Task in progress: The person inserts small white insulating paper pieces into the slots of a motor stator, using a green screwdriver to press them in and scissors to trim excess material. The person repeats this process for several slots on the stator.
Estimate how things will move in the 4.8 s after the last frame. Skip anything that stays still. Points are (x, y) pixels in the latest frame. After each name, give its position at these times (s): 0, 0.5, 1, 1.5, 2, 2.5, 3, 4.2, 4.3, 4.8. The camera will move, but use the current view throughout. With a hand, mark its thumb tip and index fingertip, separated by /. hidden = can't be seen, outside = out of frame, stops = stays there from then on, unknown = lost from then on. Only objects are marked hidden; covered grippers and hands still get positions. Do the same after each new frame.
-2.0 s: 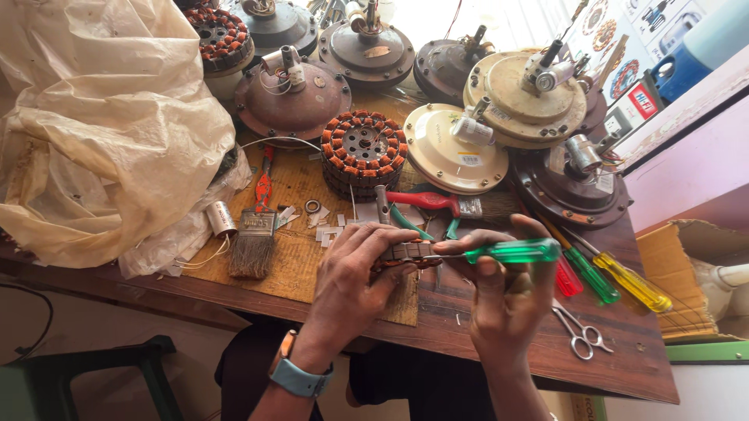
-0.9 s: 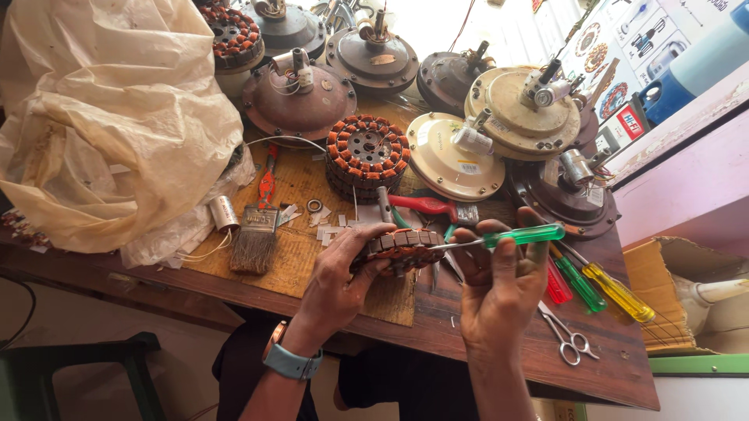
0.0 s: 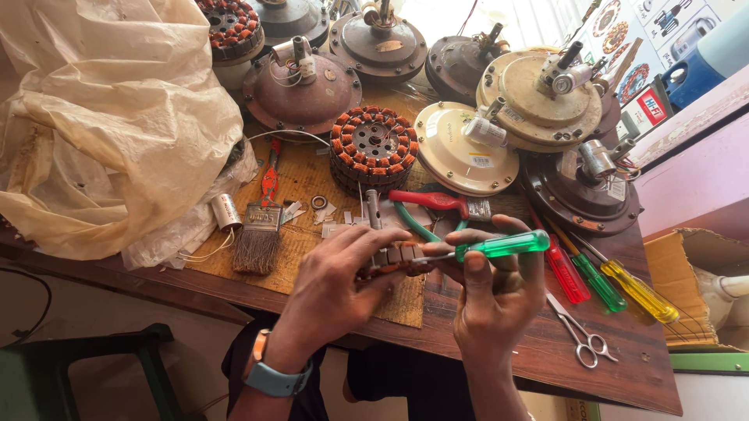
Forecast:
copper-wound stator with shaft: (396, 257) (392, 257) (392, 255) (389, 254) (391, 257) (390, 275) (375, 258) (378, 248) (366, 252) (426, 263)
small green screwdriver: (480, 249) (468, 280) (481, 247) (479, 267) (487, 252) (494, 240) (499, 257) stops
left hand: (394, 280)/(402, 229) (396, 275)/(411, 233) (397, 273)/(406, 231) (394, 273)/(405, 231) (395, 276)/(401, 232) (399, 295)/(414, 248) (358, 268)/(366, 244) (390, 290)/(362, 245) (397, 286)/(348, 236) (407, 289)/(428, 255)
right hand: (475, 252)/(499, 218) (441, 281)/(470, 254) (463, 255)/(484, 221) (452, 271)/(479, 244) (464, 263)/(480, 232) (473, 275)/(476, 249) (403, 266)/(412, 254) (393, 291)/(429, 242) (396, 308)/(415, 260) (473, 311)/(467, 296)

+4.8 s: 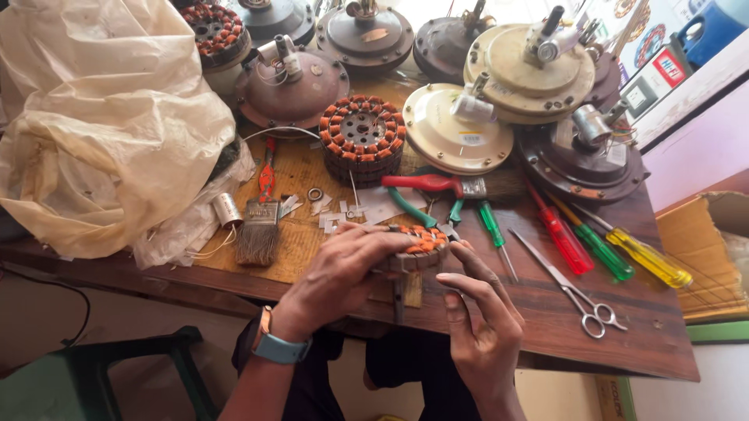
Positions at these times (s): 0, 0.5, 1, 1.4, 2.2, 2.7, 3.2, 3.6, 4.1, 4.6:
copper-wound stator with shaft: (407, 248) (381, 238) (377, 236) (383, 238) (383, 240) (386, 242) (378, 246) (380, 247) (378, 243) (382, 241)
small green screwdriver: (497, 240) (497, 240) (497, 240) (497, 240) (491, 227) (497, 260) (483, 261) (483, 267) (481, 274) (500, 268)
left hand: (391, 274)/(407, 240) (376, 272)/(387, 221) (376, 263)/(389, 211) (378, 259)/(394, 223) (389, 273)/(407, 227) (382, 270)/(406, 223) (381, 273)/(401, 229) (384, 277)/(402, 227) (389, 271)/(402, 223) (391, 275)/(404, 221)
right hand: (453, 292)/(445, 277) (413, 281)/(413, 255) (410, 276)/(403, 253) (418, 267)/(403, 257) (483, 239)/(496, 200) (465, 264)/(471, 247) (439, 266)/(461, 245) (437, 274)/(457, 254) (440, 275)/(448, 246) (464, 276)/(493, 251)

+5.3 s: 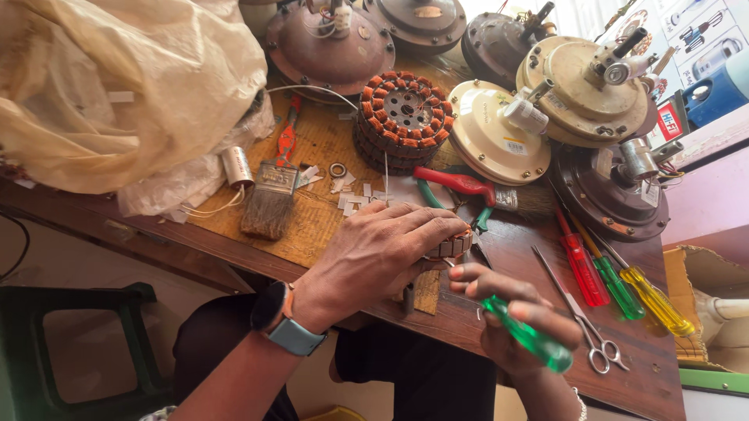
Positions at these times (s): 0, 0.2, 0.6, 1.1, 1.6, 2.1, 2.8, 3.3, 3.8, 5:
copper-wound stator with shaft: (429, 243) (436, 245) (430, 239) (416, 237) (419, 229) (422, 242) (413, 244) (429, 239) stops
small green screwdriver: (511, 324) (501, 334) (540, 252) (534, 259) stops
small white paper piece: hidden hidden hidden hidden hidden hidden (309, 186) (307, 170) (371, 385) hidden
left hand: (445, 265)/(462, 221) (433, 266)/(464, 223) (428, 263)/(450, 206) (404, 275)/(420, 209) (416, 263)/(430, 214) (351, 220)/(355, 184) (300, 182)/(309, 173) (308, 173)/(302, 144) (346, 378)/(331, 348) (391, 381)/(381, 380)
right hand: (486, 311)/(508, 301) (476, 322)/(488, 313) (536, 275)/(541, 238) (441, 265)/(435, 202) (437, 260)/(425, 203) (448, 273)/(445, 225) (444, 272)/(434, 228) (458, 277)/(470, 227) (382, 398)/(386, 372) (390, 377)/(398, 382)

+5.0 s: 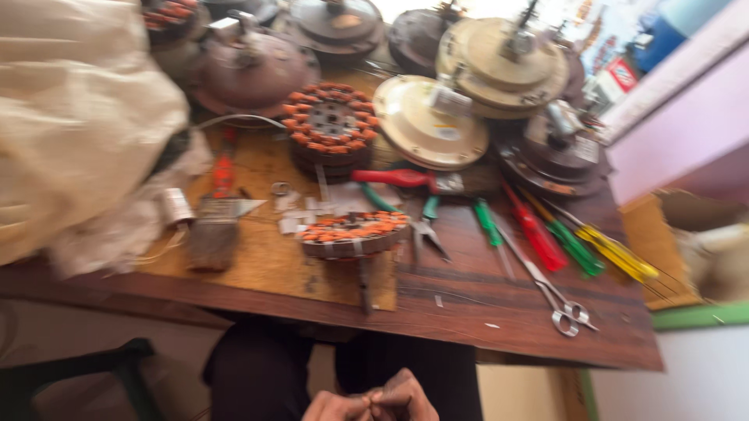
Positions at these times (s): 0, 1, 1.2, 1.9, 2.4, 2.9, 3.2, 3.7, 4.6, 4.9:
steel scissors: (543, 282) (553, 297) (555, 321) outside outside outside outside (572, 316) stops
small white paper piece: hidden (457, 372) (462, 378) (474, 384) (470, 378) (461, 373) (453, 372) (443, 371) (482, 408) (463, 317)
left hand: (366, 394)/(360, 395) (456, 371)/(449, 376) (460, 377)/(457, 364) (469, 383)/(471, 375) (466, 378)/(466, 368) (460, 371)/(460, 364) (451, 372)/(457, 362) (444, 378)/(451, 365) (459, 416)/(443, 381) (418, 354)/(402, 348)
right hand: (370, 389)/(379, 394) (575, 343)/(584, 314) (577, 374)/(588, 340) outside outside outside outside (597, 337)/(597, 291) (489, 409)/(472, 401) (475, 325)/(466, 314)

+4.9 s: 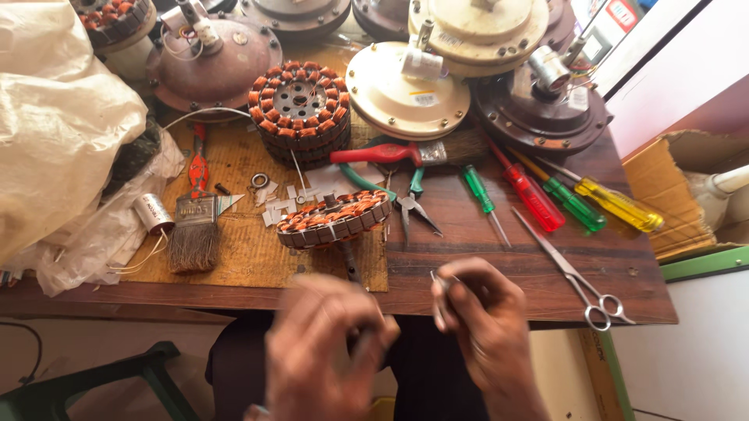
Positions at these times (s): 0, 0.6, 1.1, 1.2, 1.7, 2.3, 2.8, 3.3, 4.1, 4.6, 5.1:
copper-wound stator with shaft: (335, 220) (342, 219) (341, 220) (342, 221) (347, 217) (348, 217) (351, 216) (349, 213) (351, 210) (356, 210) (359, 215)
small white paper piece: (444, 284) (371, 224) (360, 231) (356, 233) (356, 233) (347, 233) (349, 232) (349, 230) (346, 230) (347, 233) (342, 240)
left hand: (390, 328)/(369, 323) (348, 251)/(342, 199) (334, 247)/(333, 196) (335, 245)/(333, 198) (326, 251)/(328, 197) (326, 250)/(330, 199) (327, 244)/(332, 198) (326, 237)/(334, 195) (318, 245)/(330, 194) (315, 255)/(333, 210) (315, 257)/(329, 210)
right hand: (456, 291)/(447, 281) (380, 228)/(383, 218) (369, 229)/(370, 228) (366, 232)/(364, 231) (361, 231)/(363, 230) (352, 237)/(354, 234) (354, 236)/(354, 234) (356, 240)/(349, 234) (361, 246)/(346, 234) (361, 238)/(344, 234) (351, 244)/(338, 243)

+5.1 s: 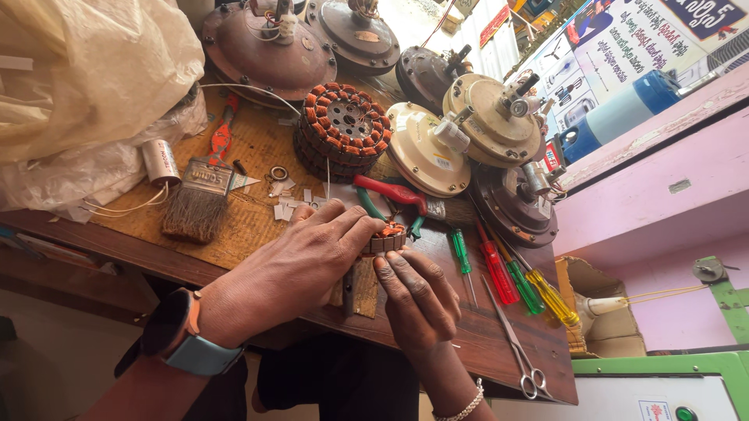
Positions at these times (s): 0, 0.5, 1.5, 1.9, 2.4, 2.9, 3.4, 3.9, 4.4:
copper-wound stator with shaft: (365, 237) (365, 237) (366, 240) (378, 240) (380, 240) (378, 236) (381, 236) (389, 235) (380, 232)
small white paper piece: (379, 256) (376, 257) (369, 259) (386, 261) (388, 260) (388, 258) (390, 256) (396, 248) (386, 248)
left hand: (342, 265)/(376, 226) (346, 276)/(375, 226) (374, 284)/(379, 226) (380, 271)/(391, 214) (384, 262)/(384, 215) (390, 254)/(375, 215) (390, 247)/(378, 214) (395, 245)/(380, 216) (392, 246)/(369, 221)
right hand: (384, 262)/(378, 258) (379, 261)/(386, 245) (375, 267)/(378, 214) (389, 271)/(399, 224) (386, 265)/(403, 220) (390, 261)/(400, 219) (392, 259)/(399, 217) (394, 257)/(402, 215) (387, 260)/(391, 216)

